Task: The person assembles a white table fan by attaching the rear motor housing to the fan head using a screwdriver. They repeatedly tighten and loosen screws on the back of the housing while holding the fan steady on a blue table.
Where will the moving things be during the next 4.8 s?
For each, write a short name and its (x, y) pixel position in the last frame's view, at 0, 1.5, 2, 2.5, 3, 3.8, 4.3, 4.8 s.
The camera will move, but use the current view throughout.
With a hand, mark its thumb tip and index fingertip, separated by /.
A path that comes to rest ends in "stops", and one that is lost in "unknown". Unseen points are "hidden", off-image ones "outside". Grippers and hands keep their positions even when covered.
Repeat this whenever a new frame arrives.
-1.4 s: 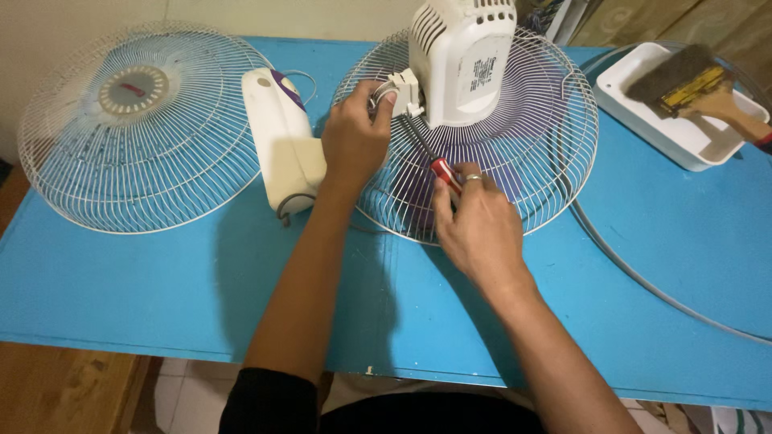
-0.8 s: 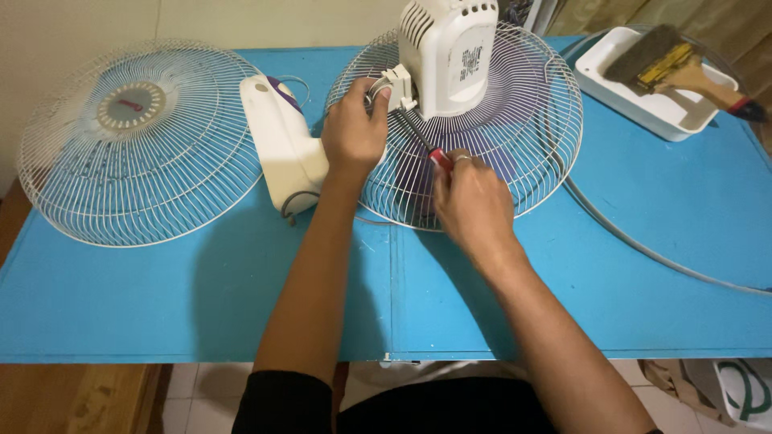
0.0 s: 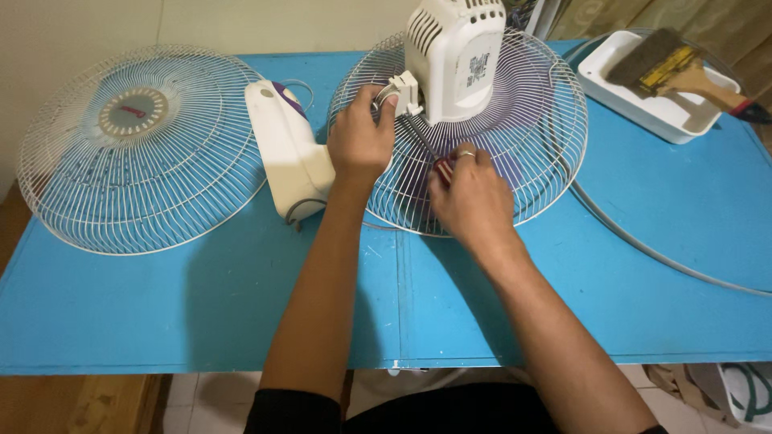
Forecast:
red, white and black screwdriver: (439, 165) (454, 161) (510, 150) (506, 131) (495, 135) (503, 131) (564, 87) (681, 46)
small metal screw: hidden hidden hidden hidden hidden hidden (508, 115) (609, 75)
left hand: (393, 97)/(383, 93) (411, 123)/(403, 128) (412, 123)/(397, 133) (402, 124)/(395, 125) (405, 124)/(396, 120) (419, 132)/(411, 132) (508, 121)/(503, 113) (616, 80)/(612, 77)
right hand: (433, 172)/(456, 156) (446, 173)/(467, 167) (491, 163)/(511, 156) (480, 147)/(495, 137) (473, 156)/(492, 146) (478, 150)/(482, 135) (517, 121)/(518, 118) (614, 78)/(605, 81)

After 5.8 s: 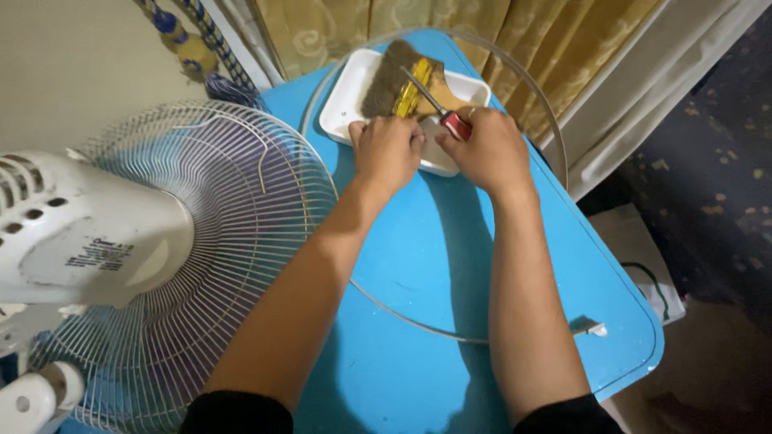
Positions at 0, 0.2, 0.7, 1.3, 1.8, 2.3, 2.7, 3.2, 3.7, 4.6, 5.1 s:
red, white and black screwdriver: (450, 119) (454, 126) (424, 191) (364, 241) (291, 302) stops
fan head with white motor housing and rear grille: (151, 244) (151, 244) (151, 244) (151, 244) (182, 279) (177, 279) (180, 279) (173, 280) (162, 286) (152, 292) (145, 298)
left hand: (419, 139)/(420, 143) (418, 140)/(422, 142) (360, 182)/(360, 176) outside (44, 366)/(25, 349) (44, 372)/(27, 359) (60, 366)/(47, 346) (84, 347)/(57, 302) (71, 357)/(50, 321) (77, 359)/(66, 341) (84, 360)/(67, 336)
right hand: (441, 139)/(457, 132) (445, 149)/(462, 132) (411, 216)/(415, 191) (199, 289)/(189, 242) (96, 340)/(14, 324) (125, 327)/(56, 314) (132, 325)/(54, 316) (144, 321)/(40, 300) (149, 315)/(46, 298) (138, 331)/(45, 297) (137, 331)/(39, 301)

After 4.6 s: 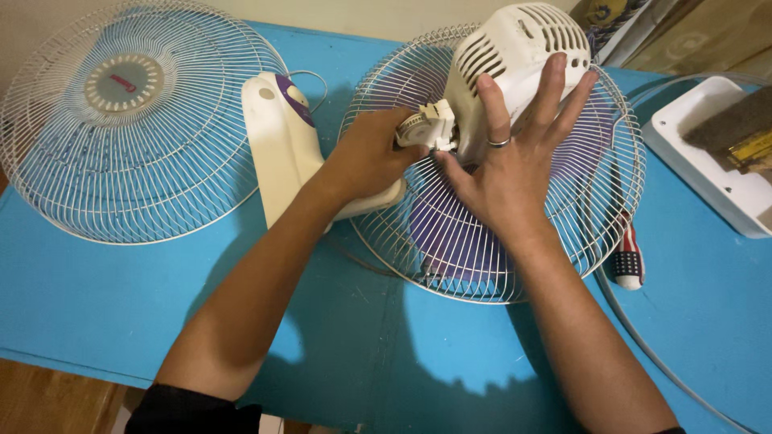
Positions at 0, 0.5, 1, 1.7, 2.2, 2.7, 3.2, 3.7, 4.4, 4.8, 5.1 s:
fan head with white motor housing and rear grille: (492, 142) (491, 142) (491, 143) (493, 142) (490, 141) (492, 142) (495, 147) (497, 148) (509, 149) stops
white fan base with purple panel: (286, 154) (286, 154) (286, 154) (286, 154) (286, 154) (285, 153) (282, 165) (278, 190) (315, 195) (307, 154) (371, 95)
left hand: (426, 151)/(420, 132) (430, 155)/(426, 130) (431, 152)/(424, 132) (427, 152)/(417, 126) (430, 152)/(421, 124) (392, 197)/(375, 157) (388, 222)/(366, 165) (399, 242)/(372, 185) (293, 206)/(296, 194) (286, 209)/(266, 164) (364, 219)/(296, 119)
right hand: (447, 163)/(488, 90) (444, 162)/(484, 91) (458, 155)/(481, 90) (459, 154)/(481, 87) (458, 158)/(482, 92) (442, 158)/(491, 87) (451, 156)/(507, 86) (457, 162)/(516, 90) (379, 249)/(359, 191) (377, 239)/(368, 172) (391, 218)/(408, 146)

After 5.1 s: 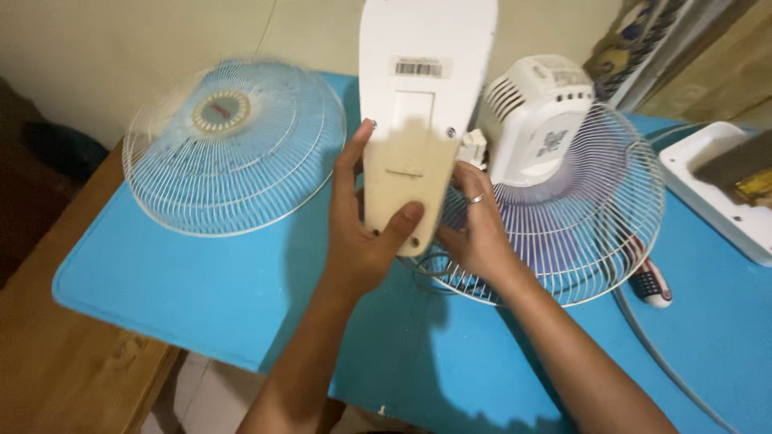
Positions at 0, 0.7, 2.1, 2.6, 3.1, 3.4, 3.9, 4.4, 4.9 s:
white fan base with purple panel: (417, 123) (528, 111) (341, 184) (343, 212) (325, 213) (323, 201) (334, 221) stops
left hand: (413, 206)/(367, 133) (519, 214)/(491, 86) (352, 231)/(339, 191) (301, 208)/(327, 199) (314, 212)/(277, 205) (484, 199)/(473, 172) (705, 244)/(713, 231) (731, 241)/(738, 229) (485, 180)/(477, 156)
right hand: (428, 223)/(446, 161) (602, 161)/(611, 94) (423, 285)/(425, 202) (384, 263)/(379, 214) (395, 268)/(389, 219) (498, 201)/(502, 165) (771, 231)/(770, 221) (764, 217)/(767, 211) (545, 211)/(543, 197)

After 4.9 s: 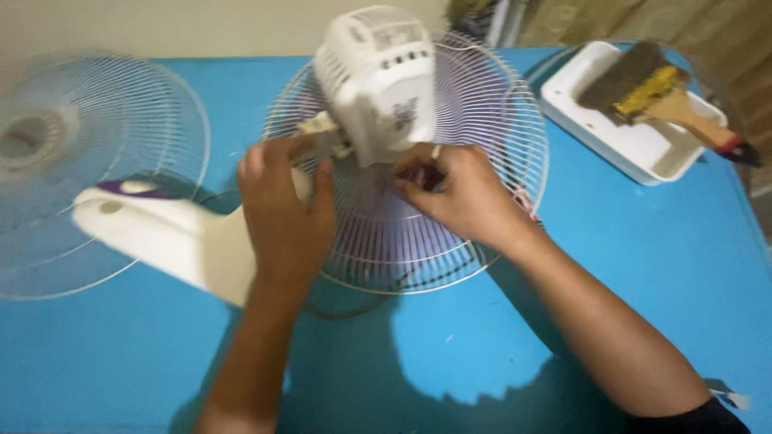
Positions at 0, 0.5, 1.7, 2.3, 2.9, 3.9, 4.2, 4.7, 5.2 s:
red, white and black screwdriver: (521, 198) (521, 198) (521, 198) (521, 198) (521, 198) (521, 198) (521, 198) (546, 206) (569, 214)
left hand: (328, 166)/(306, 143) (335, 165)/(332, 145) (333, 162)/(329, 148) (332, 163)/(331, 145) (334, 163)/(332, 146) (343, 164)/(328, 130) (345, 168)/(323, 131) (351, 166)/(330, 127) (360, 164)/(337, 137)
right hand: (402, 187)/(398, 171) (353, 171)/(353, 166) (345, 162)/(361, 169) (347, 166)/(355, 162) (347, 164)/(357, 164) (344, 165)/(348, 157) (347, 170)/(345, 156) (513, 177)/(522, 166) (571, 236)/(586, 216)

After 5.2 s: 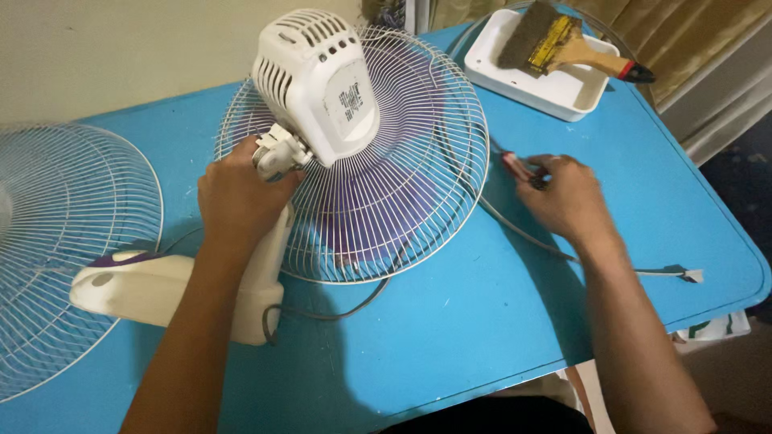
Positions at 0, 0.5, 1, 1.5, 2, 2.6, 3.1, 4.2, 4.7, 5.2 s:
red, white and black screwdriver: (511, 163) (440, 147) (360, 200) (352, 202) (351, 206) (348, 206) (349, 205) (350, 197) (347, 204) (348, 205)
left hand: (305, 173)/(274, 153) (303, 175)/(272, 155) (294, 175)/(266, 152) stops
right hand: (520, 183)/(528, 161) (470, 196)/(459, 167) (378, 217)/(372, 197) (370, 215)/(363, 197) (368, 222)/(362, 201) (369, 224)/(356, 200) (371, 222)/(358, 200) (381, 217)/(353, 201) (368, 223)/(351, 201) (372, 227)/(354, 203)

